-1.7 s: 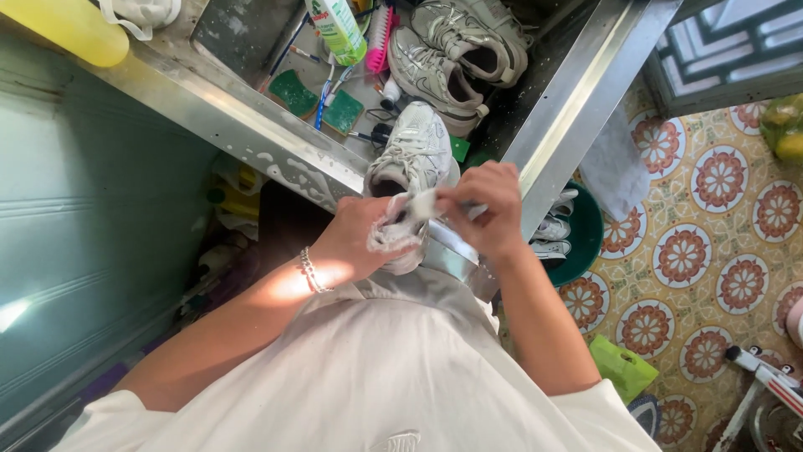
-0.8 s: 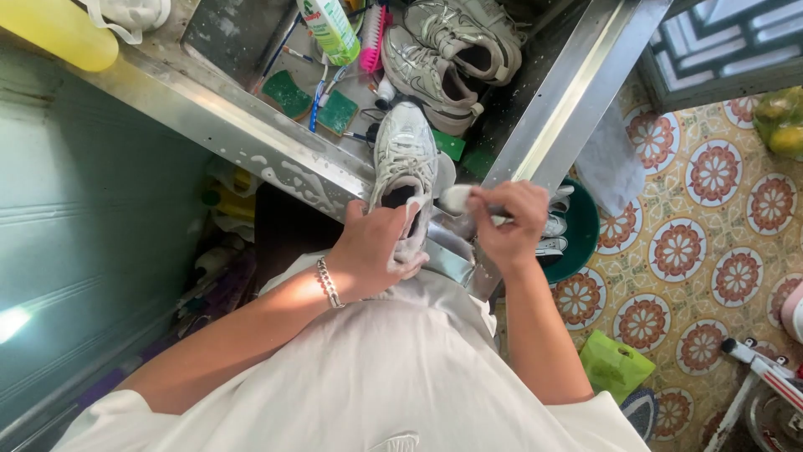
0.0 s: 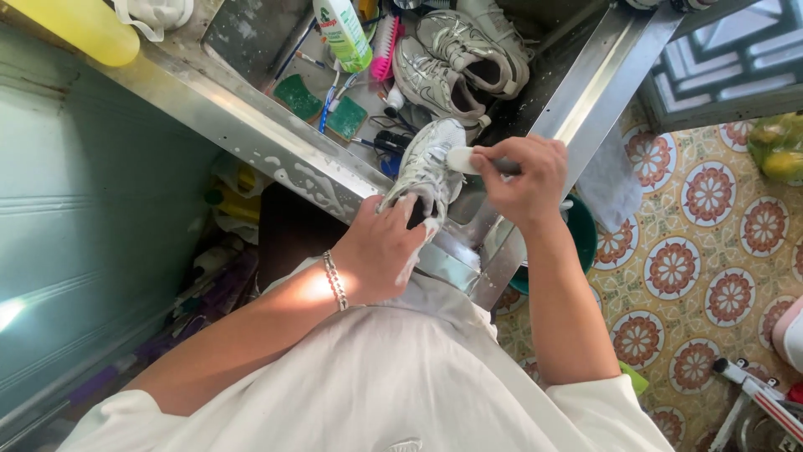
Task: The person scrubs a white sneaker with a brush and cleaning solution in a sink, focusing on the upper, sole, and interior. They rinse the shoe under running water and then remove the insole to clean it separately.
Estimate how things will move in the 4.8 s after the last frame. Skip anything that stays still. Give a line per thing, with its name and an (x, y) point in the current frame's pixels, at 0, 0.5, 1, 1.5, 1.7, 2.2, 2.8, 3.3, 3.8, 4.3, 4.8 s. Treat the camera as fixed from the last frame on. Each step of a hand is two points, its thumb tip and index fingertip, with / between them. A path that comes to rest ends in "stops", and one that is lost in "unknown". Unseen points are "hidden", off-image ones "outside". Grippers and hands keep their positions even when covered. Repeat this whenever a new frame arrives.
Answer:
white soapy sneaker: (424, 182) (418, 152) (394, 141) (369, 129) (343, 107) (332, 90) (404, 98) (416, 106) (419, 106) (432, 117) (426, 116)
white brush with grey handle: (483, 162) (476, 162) (434, 167) (441, 144) (443, 175) (442, 174) (415, 180) (461, 167) (458, 173) (436, 199) (462, 181)
left hand: (414, 256)/(422, 236) (417, 247)/(423, 223) (400, 235)/(414, 230) (340, 139)/(376, 142) (322, 126)/(342, 109) (324, 117)/(334, 93) (407, 161)/(388, 94) (406, 158)/(388, 96) (421, 154)/(406, 101) (417, 163)/(405, 112) (411, 159)/(396, 112)
right hand: (463, 157)/(473, 163) (456, 186)/(462, 164) (406, 189)/(427, 143) (444, 169)/(449, 128) (447, 183)/(447, 169) (448, 181)/(446, 175) (416, 182)/(421, 181) (441, 167)/(450, 164) (436, 177)/(445, 171) (426, 190)/(431, 187) (441, 178)/(449, 175)

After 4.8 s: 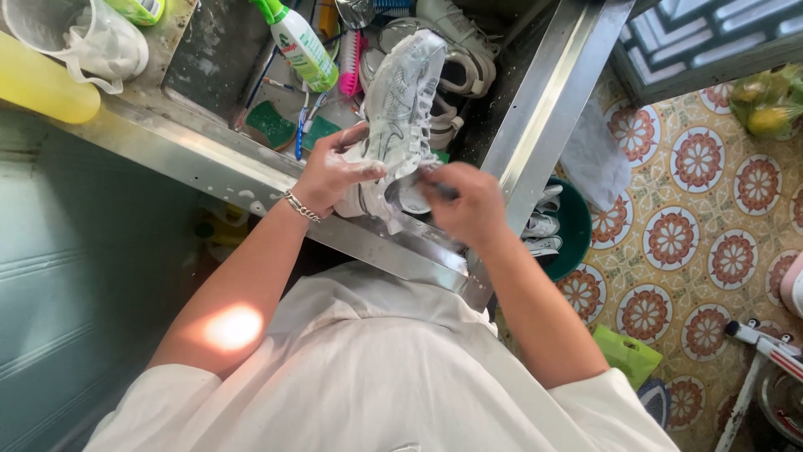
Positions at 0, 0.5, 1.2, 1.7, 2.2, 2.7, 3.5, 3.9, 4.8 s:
white soapy sneaker: (398, 126) (404, 132) (414, 146) (389, 128) (405, 132) (423, 162) (427, 165) (427, 156) (420, 145)
white brush with grey handle: (439, 187) (451, 180) (421, 228) (426, 215) (427, 211) (431, 240) (425, 229) (418, 225) (424, 229)
left hand: (389, 170)/(369, 125) (389, 188)/(374, 128) (405, 201)/(381, 128) (395, 184)/(367, 131) (397, 185)/(375, 135) (398, 219)/(387, 143) (399, 213)/(390, 153) (401, 206)/(385, 147) (400, 196)/(372, 138)
right hand: (419, 186)/(425, 183) (426, 181)/(434, 176) (408, 220)/(413, 226) (412, 191)/(416, 203) (421, 188)/(426, 201) (414, 234)/(418, 232) (404, 224)/(404, 225) (400, 223)/(407, 230) (405, 225)/(409, 221)

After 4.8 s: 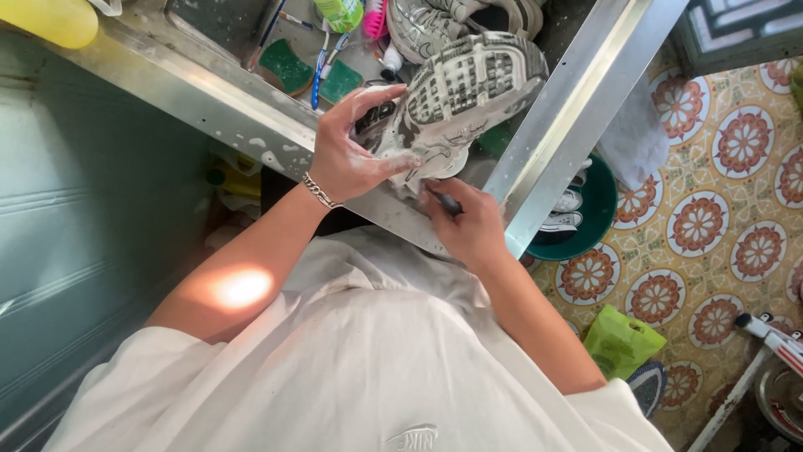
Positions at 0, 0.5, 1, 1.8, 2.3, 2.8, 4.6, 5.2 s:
white soapy sneaker: (452, 107) (415, 89) (277, 84) (295, 88) (275, 77) (299, 78) (282, 79) (302, 88)
white brush with grey handle: (444, 201) (451, 208) (414, 141) (402, 103) (395, 80) stops
spray bottle with green trigger: (339, 11) (339, 11) (339, 11) outside (386, 81) (362, 217) (328, 124) (328, 124)
left hand: (424, 164)/(398, 95) (403, 147)/(369, 65) (251, 109)/(307, 87) (266, 121)/(308, 108) (249, 112)/(296, 94) (270, 116)/(318, 95) (249, 109)/(303, 90) (267, 116)/(316, 97)
right hand: (426, 195)/(430, 192) (452, 212)/(457, 200) (419, 158)/(423, 135) outside (400, 96)/(439, 90) (359, 230)/(371, 200) outside (461, 56)/(465, 50)

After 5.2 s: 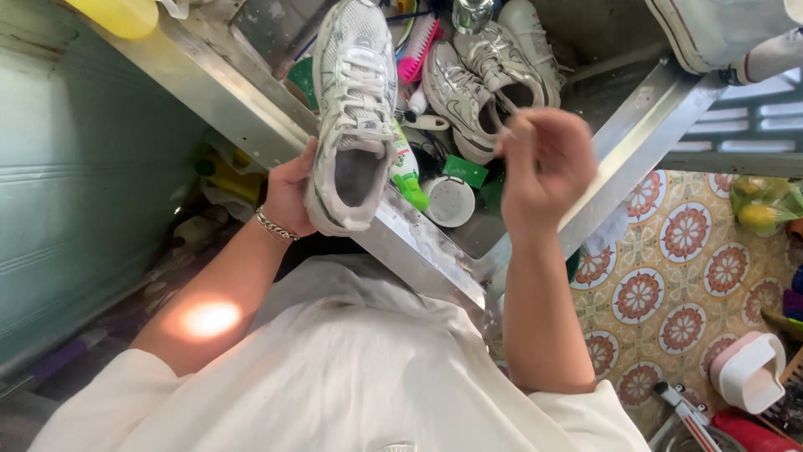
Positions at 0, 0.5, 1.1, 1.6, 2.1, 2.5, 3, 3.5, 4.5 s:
white soapy sneaker: (354, 119) (362, 116) (385, 162) (403, 239) (404, 236) (400, 238) (409, 242) stops
black scrub brush: (427, 148) (452, 150) (511, 155) (406, 264) (379, 250) (385, 250) (392, 254) (413, 263) (399, 259)
left hand: (313, 138)/(364, 130) (324, 135)/(368, 136) (358, 163)/(384, 150) (389, 193)/(369, 210) (380, 269)/(384, 209) (385, 265)/(392, 208) (387, 266)/(398, 211) stops
right hand: (523, 142)/(529, 138) (429, 156)/(434, 158) (518, 190)/(514, 132) (443, 277)/(416, 258) (421, 266)/(400, 250) (434, 268)/(406, 251) (437, 286)/(407, 256) (467, 289)/(448, 281) (428, 270)/(431, 277)

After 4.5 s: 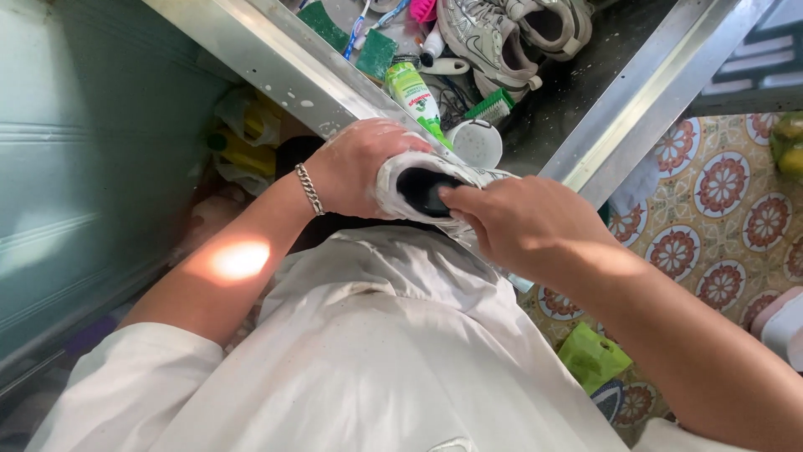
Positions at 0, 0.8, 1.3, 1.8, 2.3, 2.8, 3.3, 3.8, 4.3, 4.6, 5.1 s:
white soapy sneaker: (442, 188) (448, 188) (449, 183) (453, 183) (448, 182) (437, 182) (445, 188) (436, 177) (449, 166) (466, 158) (391, 132)
black scrub brush: (437, 193) (454, 192) (448, 187) (441, 185) (436, 187) (436, 185) (451, 193) (427, 181) (577, 177) (534, 145) (525, 157)
left hand: (420, 211)/(432, 151) (415, 210)/(434, 155) (418, 206)/(436, 146) (415, 207)/(433, 147) (419, 211)/(436, 149) (415, 213)/(436, 148) (413, 214)/(433, 151) (410, 206)/(427, 143) (432, 215)/(409, 151) (457, 247)/(439, 172) (370, 139)/(416, 141)
right hand: (467, 208)/(469, 218) (509, 222)/(495, 221) (499, 216)/(476, 214) (484, 218)/(461, 210) (452, 202)/(456, 209) (464, 192)/(462, 201) (485, 191)/(486, 206) (448, 193)/(444, 205) (537, 194)/(544, 198) (478, 180)/(495, 163) (542, 180)/(538, 172)

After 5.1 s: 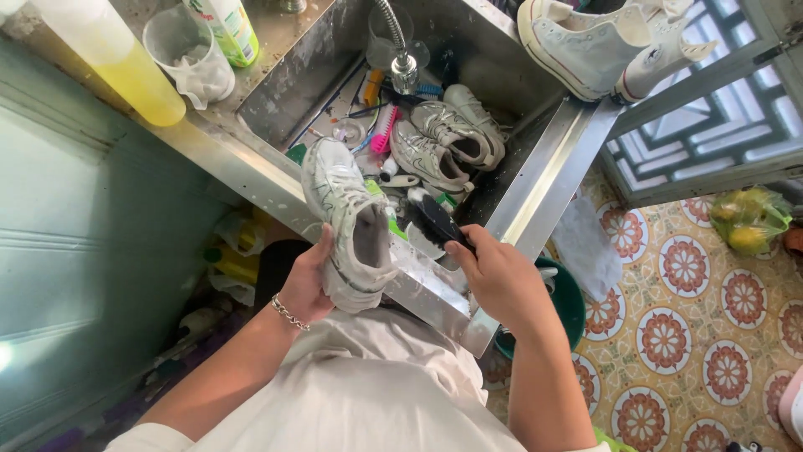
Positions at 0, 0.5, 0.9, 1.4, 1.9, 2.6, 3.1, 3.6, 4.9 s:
white soapy sneaker: (345, 220) (347, 221) (325, 200) (366, 206) (381, 209) (353, 209) (353, 215) (371, 229) (365, 208)
black scrub brush: (445, 229) (498, 218) (421, 269) (404, 261) (420, 254) (399, 249) (398, 255) (412, 266) (406, 265)
left hand: (328, 225)/(367, 226) (317, 211)/(358, 203) (301, 202)/(339, 185) (354, 186)/(363, 185) (368, 174)/(367, 179) (325, 186)/(336, 190) (327, 188)/(346, 193) (346, 213)/(362, 200) (338, 190)/(351, 173)
right hand: (457, 243)/(460, 241) (496, 245)/(469, 242) (442, 296)/(435, 275) (404, 251)/(398, 255) (415, 242)/(408, 243) (516, 217)/(502, 252) (485, 247)/(475, 282) (411, 274)/(407, 258) (416, 290)/(414, 283)

